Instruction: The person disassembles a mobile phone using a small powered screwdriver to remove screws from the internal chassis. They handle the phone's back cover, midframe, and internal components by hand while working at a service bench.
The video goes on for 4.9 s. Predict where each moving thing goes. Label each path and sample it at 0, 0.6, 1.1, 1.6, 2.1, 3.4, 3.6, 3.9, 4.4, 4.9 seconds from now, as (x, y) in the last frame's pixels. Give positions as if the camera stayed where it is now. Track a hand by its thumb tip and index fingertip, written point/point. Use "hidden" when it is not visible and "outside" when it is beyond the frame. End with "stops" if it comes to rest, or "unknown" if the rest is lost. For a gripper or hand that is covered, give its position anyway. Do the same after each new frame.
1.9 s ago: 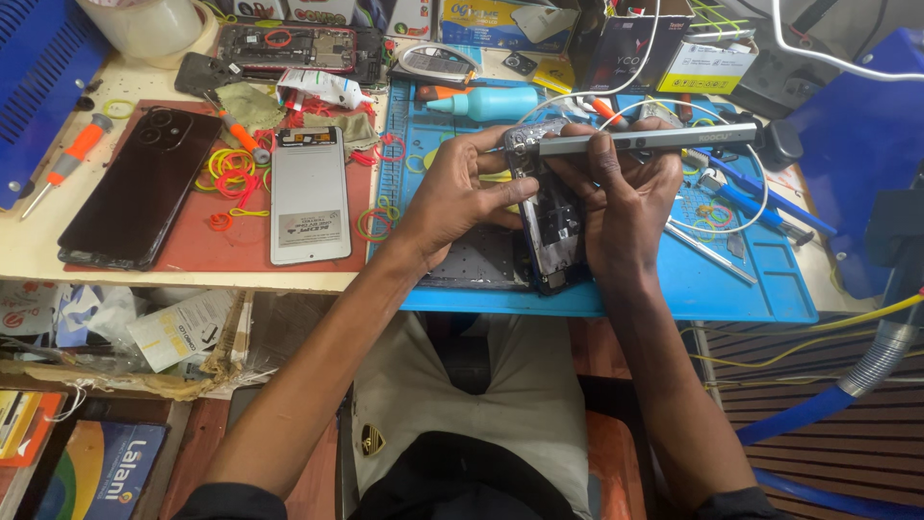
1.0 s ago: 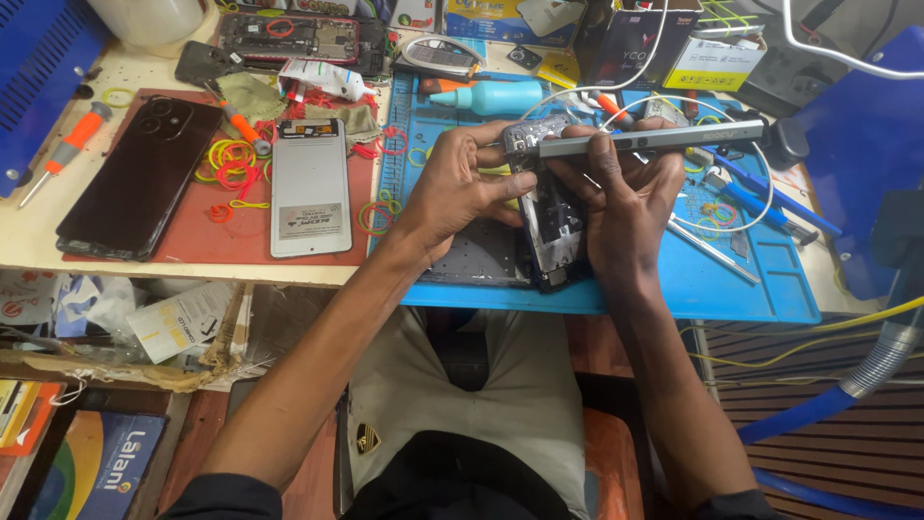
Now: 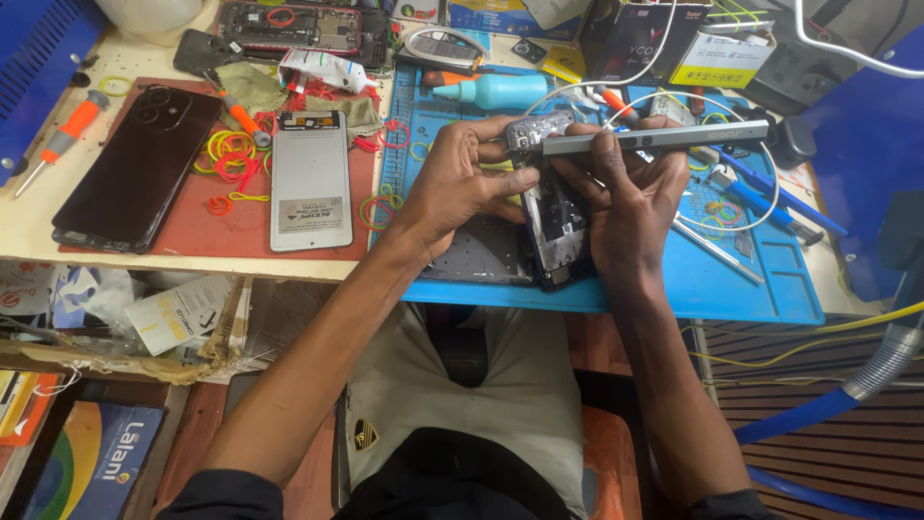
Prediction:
left hand: (540, 175)/(548, 124) (529, 153)/(548, 122) (523, 143)/(548, 128) (500, 139)/(548, 126) (539, 187)/(552, 126) stops

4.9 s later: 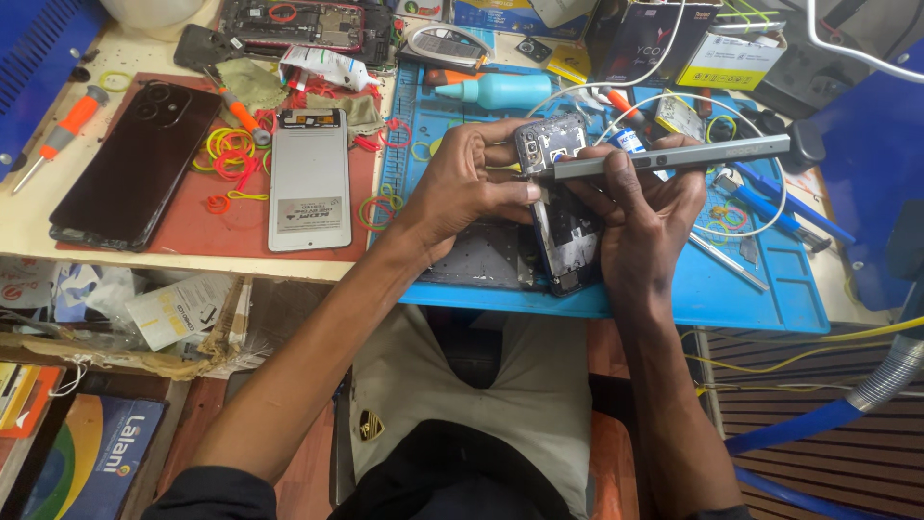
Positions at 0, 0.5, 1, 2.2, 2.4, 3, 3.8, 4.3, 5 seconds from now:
grey electric screwdriver: (670, 157) (670, 160) (674, 158) (696, 155) (696, 156) (687, 157) (680, 163) stops
phone body with exposed midframe: (560, 205) (562, 204) (566, 198) (574, 174) (575, 173) (569, 174) (565, 161) stops
left hand: (537, 192)/(554, 124) (544, 198)/(555, 124) (550, 206)/(541, 124) (546, 213)/(545, 88) (547, 213)/(546, 87) (542, 211)/(540, 88) (545, 189)/(549, 106) (541, 185)/(538, 103) (538, 181)/(535, 100)
right hand: (620, 156)/(651, 142) (621, 160)/(656, 144) (632, 151)/(659, 140) (641, 144)/(677, 126) (640, 146)/(676, 127) (635, 149)/(673, 134) (629, 156)/(668, 138) (624, 157)/(658, 141) (623, 162)/(660, 145)

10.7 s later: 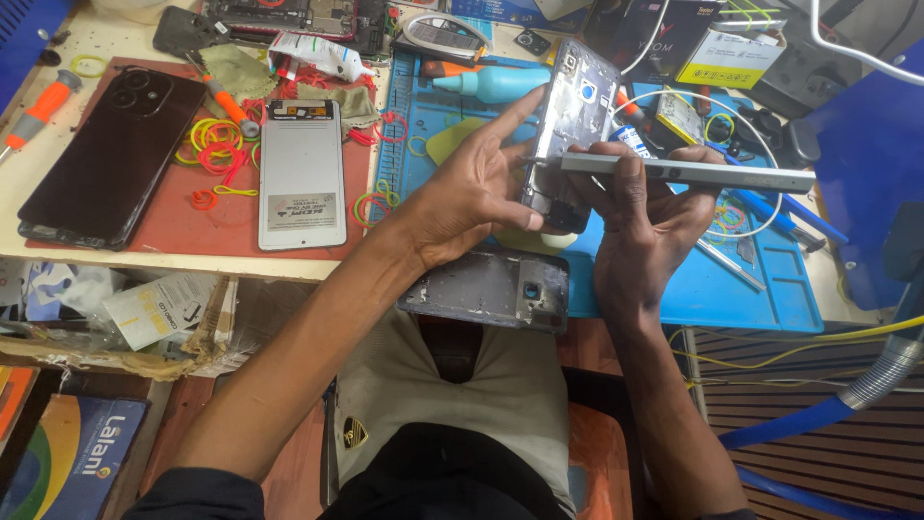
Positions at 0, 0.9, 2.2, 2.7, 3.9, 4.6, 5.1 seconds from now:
grey electric screwdriver: (681, 172) (684, 169) (667, 140) (702, 136) (711, 142) stops
phone body with exposed midframe: (569, 139) (575, 130) (606, 122) (628, 125) (631, 123) (637, 133) (624, 133)
dark grey phone back cover: (484, 287) (484, 287) (484, 287) (484, 287) (517, 295) (501, 224) (501, 224)
left hand: (538, 228)/(551, 86) (528, 189)/(564, 82) (549, 172)/(542, 119) (543, 152)/(535, 137) (516, 339)/(544, 277) (555, 152)/(545, 135) (527, 150)/(519, 146)
right hand: (633, 161)/(679, 145) (650, 161)/(681, 148) (629, 132)/(634, 128) (648, 132)/(664, 120) (658, 131)/(674, 117) (659, 139)/(677, 127) (644, 142)/(670, 126)

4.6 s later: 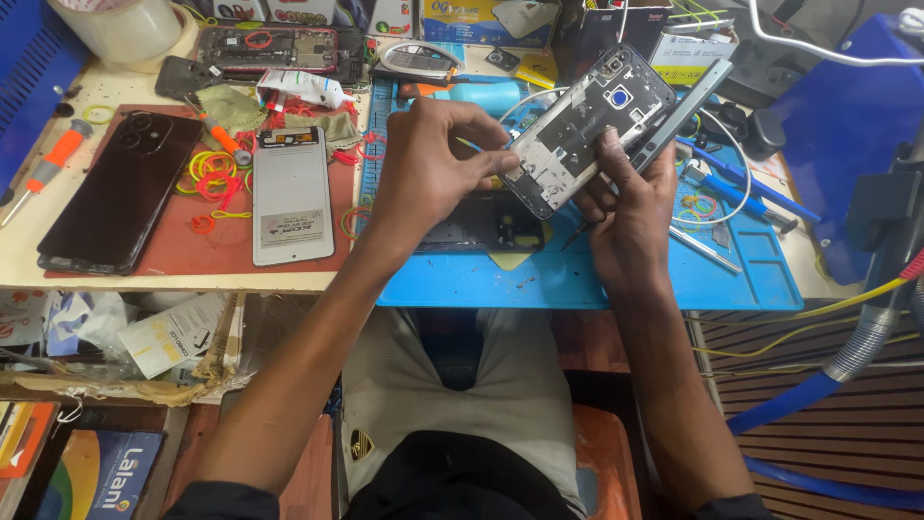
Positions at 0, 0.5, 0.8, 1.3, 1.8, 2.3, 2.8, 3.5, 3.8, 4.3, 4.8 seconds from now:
grey electric screwdriver: (661, 136) (655, 133) (656, 136) (640, 135) (638, 119) (579, 139) (657, 135) (659, 152) (659, 154) (678, 151) (678, 140)
phone body with exposed midframe: (588, 131) (578, 133) (578, 135) (567, 135) (488, 113) (412, 115) (422, 134) (424, 126) (427, 128) (437, 132) (474, 146)
left hand: (515, 155)/(505, 141) (493, 157)/(486, 154) (468, 176)/(465, 171) (493, 146)/(512, 141) (485, 182)/(499, 112) (473, 173)/(444, 71) (497, 194)/(469, 96) (513, 195)/(472, 75) (512, 187)/(475, 81) (501, 168)/(481, 119) (504, 163)/(510, 156)
right hand: (608, 135)/(625, 124) (594, 139)/(618, 123) (599, 140)/(621, 126) (593, 140)/(604, 129) (633, 129)/(613, 106) (573, 154)/(554, 128) (637, 132)/(636, 112) (636, 149)/(630, 137) (637, 150)/(626, 134) (637, 149)/(647, 133) (628, 145)/(642, 128)

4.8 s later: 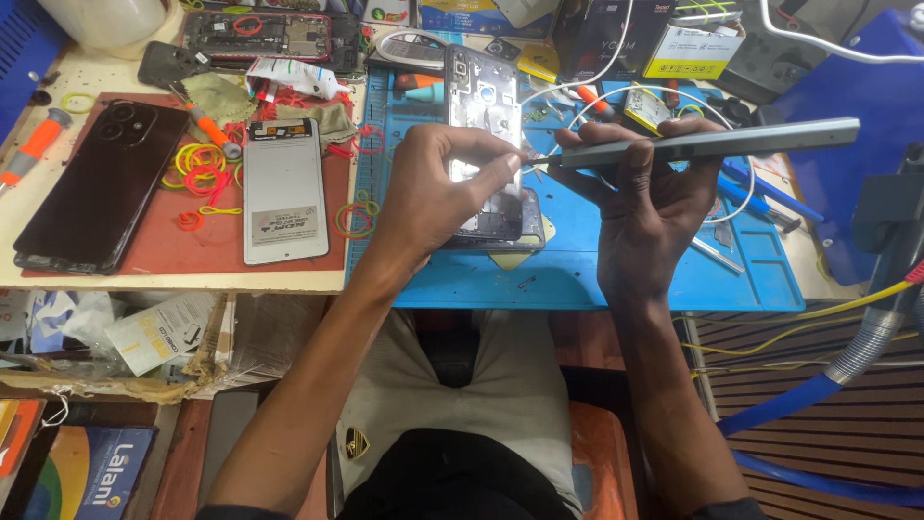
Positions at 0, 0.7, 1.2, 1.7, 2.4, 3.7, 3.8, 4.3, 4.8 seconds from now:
grey electric screwdriver: (699, 144) (661, 125) (670, 127) (673, 166) (672, 135) (688, 177) (686, 174) (683, 182) (680, 184)
phone body with exposed midframe: (482, 144) (493, 128) (503, 117) (330, 68) (459, 126) (444, 109) (446, 112) (448, 121) (449, 122)
left hand: (514, 163)/(519, 156) (521, 180)/(516, 163) (530, 170)/(525, 153) (405, 91)/(407, 85) (473, 162)/(437, 82) (516, 182)/(488, 80) (517, 180)/(482, 79) stops
right hand: (647, 148)/(660, 130) (621, 132)/(613, 120) (640, 124)/(600, 107) (652, 176)/(622, 163) (636, 142)/(621, 126) (630, 165)/(639, 149) (627, 164)/(637, 148) (626, 173)/(636, 156) (624, 175)/(633, 160)

